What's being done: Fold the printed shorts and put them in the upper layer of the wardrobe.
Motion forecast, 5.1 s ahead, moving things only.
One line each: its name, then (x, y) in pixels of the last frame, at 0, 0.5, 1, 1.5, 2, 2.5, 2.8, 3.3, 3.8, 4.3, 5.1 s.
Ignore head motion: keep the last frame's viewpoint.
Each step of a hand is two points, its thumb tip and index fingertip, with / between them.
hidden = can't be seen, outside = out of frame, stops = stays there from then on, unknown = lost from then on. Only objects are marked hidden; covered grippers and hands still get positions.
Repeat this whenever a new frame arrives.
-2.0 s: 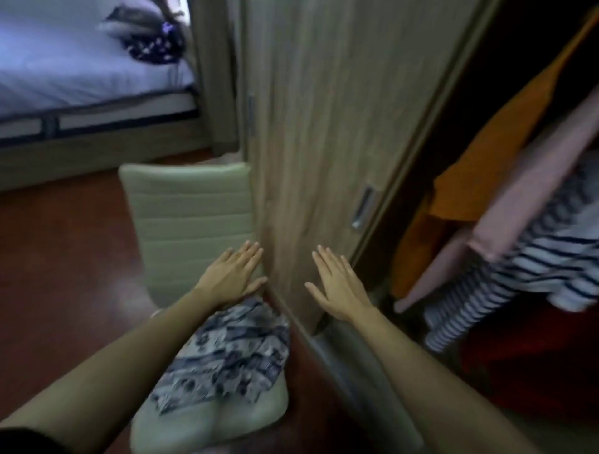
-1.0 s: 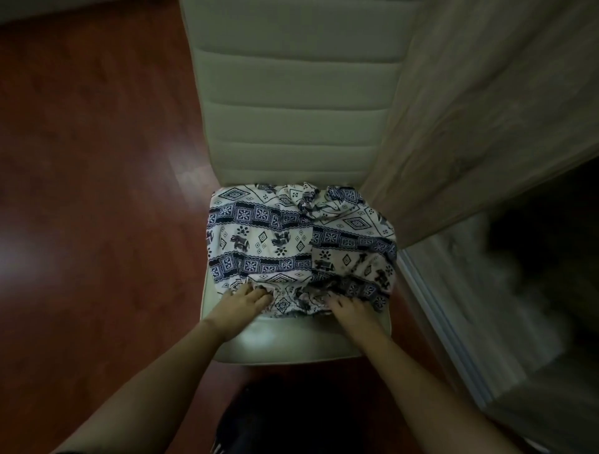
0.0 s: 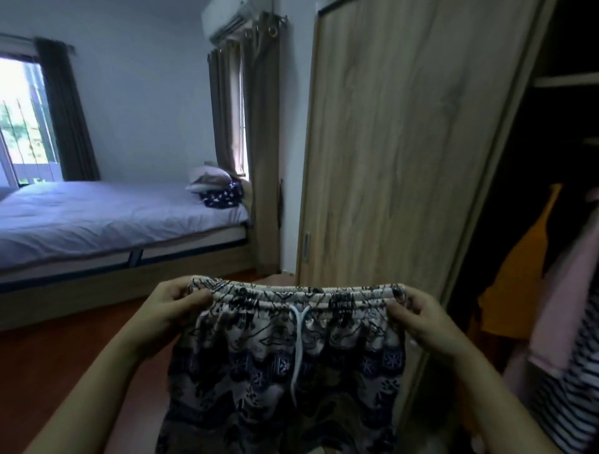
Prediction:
elephant-print shorts: (283, 427) (291, 370) (276, 362) (300, 383) (308, 372) (238, 348) (219, 428) outside outside outside outside

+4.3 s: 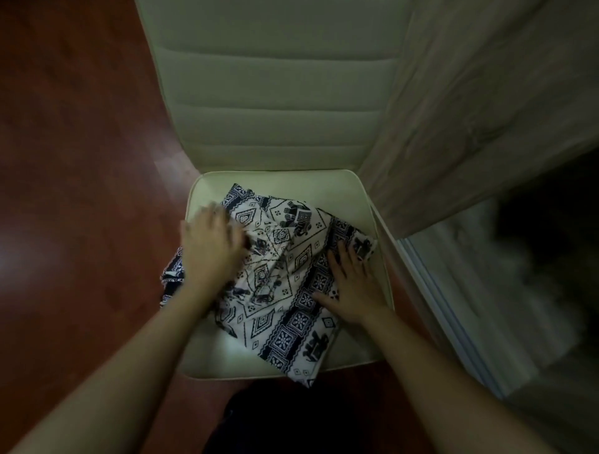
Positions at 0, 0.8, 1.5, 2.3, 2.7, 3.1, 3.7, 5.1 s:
elephant-print shorts: (276, 281) (282, 273) (285, 290) (279, 291) (283, 288) hidden hidden hidden
left hand: (237, 218)/(214, 204) (283, 288)/(291, 273) (178, 263)/(182, 278) (232, 292)/(197, 265) (235, 292)/(218, 287) unknown
right hand: (310, 295)/(330, 246) (381, 252)/(337, 263) (373, 256)/(362, 267) (322, 286)/(359, 254) (329, 280)/(336, 282) unknown

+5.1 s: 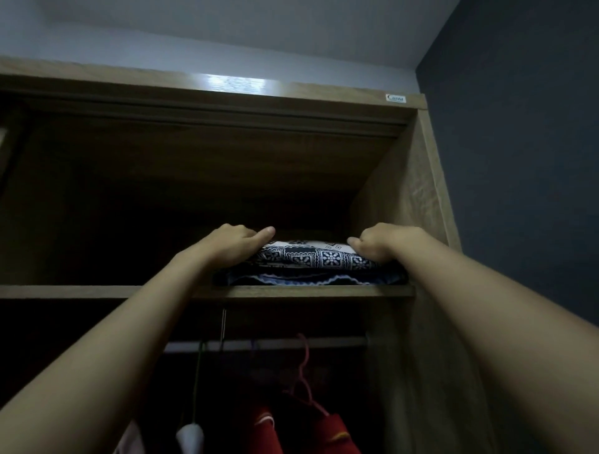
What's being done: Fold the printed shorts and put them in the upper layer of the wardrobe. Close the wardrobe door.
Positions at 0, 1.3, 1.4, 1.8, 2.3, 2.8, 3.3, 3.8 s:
left hand: (275, 228)/(262, 242) outside outside outside outside outside outside outside

